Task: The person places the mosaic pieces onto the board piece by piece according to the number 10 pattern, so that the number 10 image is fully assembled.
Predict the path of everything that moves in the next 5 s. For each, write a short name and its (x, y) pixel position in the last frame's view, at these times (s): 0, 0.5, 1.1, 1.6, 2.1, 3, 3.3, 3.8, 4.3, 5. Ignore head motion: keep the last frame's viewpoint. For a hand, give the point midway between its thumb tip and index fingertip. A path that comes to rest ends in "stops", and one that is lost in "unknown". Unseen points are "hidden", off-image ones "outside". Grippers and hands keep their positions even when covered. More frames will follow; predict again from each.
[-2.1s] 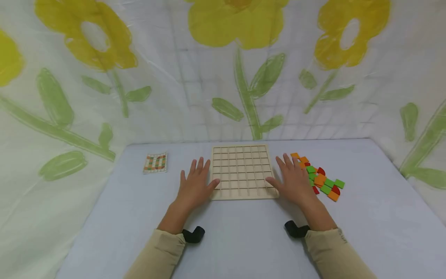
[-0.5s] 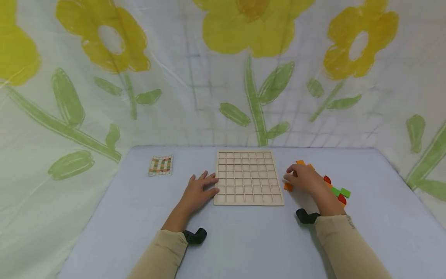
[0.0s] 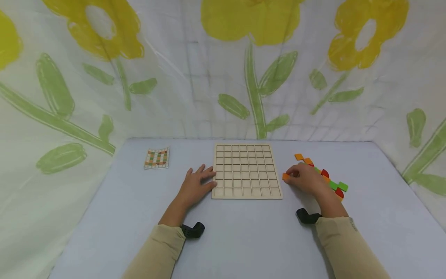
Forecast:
orange square tile: (286, 177) (273, 158) (251, 155) stops
green square tile: (316, 172) (316, 172) (316, 172) (316, 172) (307, 170) (293, 165) (287, 167) (285, 164) (264, 163) (261, 162)
right hand: (283, 177) (269, 160) (248, 154) (263, 149) (300, 162) (290, 165) (284, 166) (282, 165) (261, 163) (277, 159)

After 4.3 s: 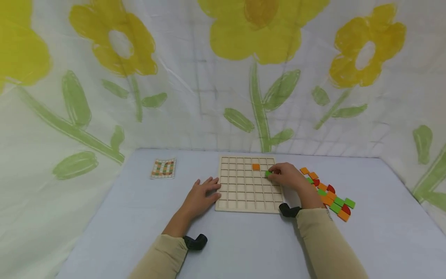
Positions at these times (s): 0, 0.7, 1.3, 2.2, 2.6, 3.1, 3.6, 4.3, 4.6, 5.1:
red quarter-circle tile: (331, 189) (331, 189) (331, 189) (333, 184) (326, 175) (278, 167) (265, 167) stops
right hand: (265, 175) (281, 171) (329, 185) (325, 187) (318, 176) (277, 169) (263, 166) (263, 166) (281, 163) (307, 178)

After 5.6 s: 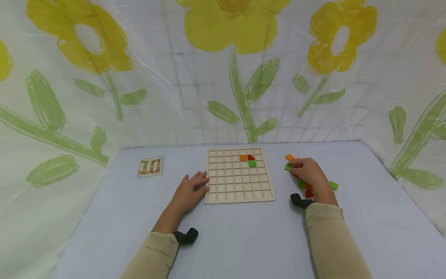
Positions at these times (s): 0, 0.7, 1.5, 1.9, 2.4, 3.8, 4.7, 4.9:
orange square tile: hidden hidden (295, 163) (291, 159) (257, 169) (254, 171) stops
right hand: (287, 167) (289, 165) (292, 163) (286, 160) (254, 166) (281, 159) (286, 168) (285, 166)

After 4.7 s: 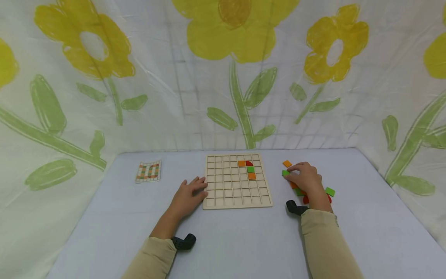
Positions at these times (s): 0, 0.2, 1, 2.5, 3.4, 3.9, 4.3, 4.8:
green square tile: (286, 174) (284, 172) (253, 183) stops
red quarter-circle tile: (296, 179) (296, 179) (296, 179) (296, 179) (295, 178) (282, 173) (263, 184) (255, 191)
right hand: (283, 174) (282, 172) (250, 184) (293, 171) (292, 179) (280, 174) (259, 184) (252, 190)

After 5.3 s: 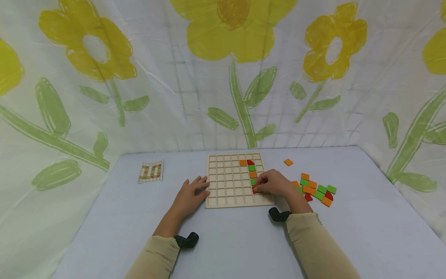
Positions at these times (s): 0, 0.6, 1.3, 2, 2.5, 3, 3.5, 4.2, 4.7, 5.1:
orange square tile: (288, 162) (288, 162) (285, 165) (281, 173) (267, 176) (248, 190) stops
right hand: (252, 189) (258, 177) (278, 171) (276, 173) (263, 177) (243, 192) (244, 191) (271, 177) (297, 184) (305, 193)

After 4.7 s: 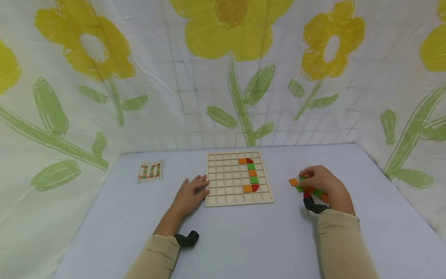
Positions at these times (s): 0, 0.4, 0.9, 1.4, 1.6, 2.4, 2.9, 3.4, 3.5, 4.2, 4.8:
red quarter-circle tile: (307, 195) (307, 195) (295, 188) (291, 182) (291, 183) (288, 182) (280, 180) (243, 183) (240, 184) (238, 188) (238, 189)
orange square tile: (293, 182) (293, 182) (285, 175) (280, 170) stops
green square tile: (299, 188) (299, 188) (290, 180) (283, 176) stops
orange square tile: (307, 187) (307, 187) (297, 181) (292, 173) stops
right hand: (296, 182) (304, 191) (292, 183) (288, 174) (289, 178) (285, 185) (277, 183) (242, 183) (239, 184) (235, 188) (237, 188)

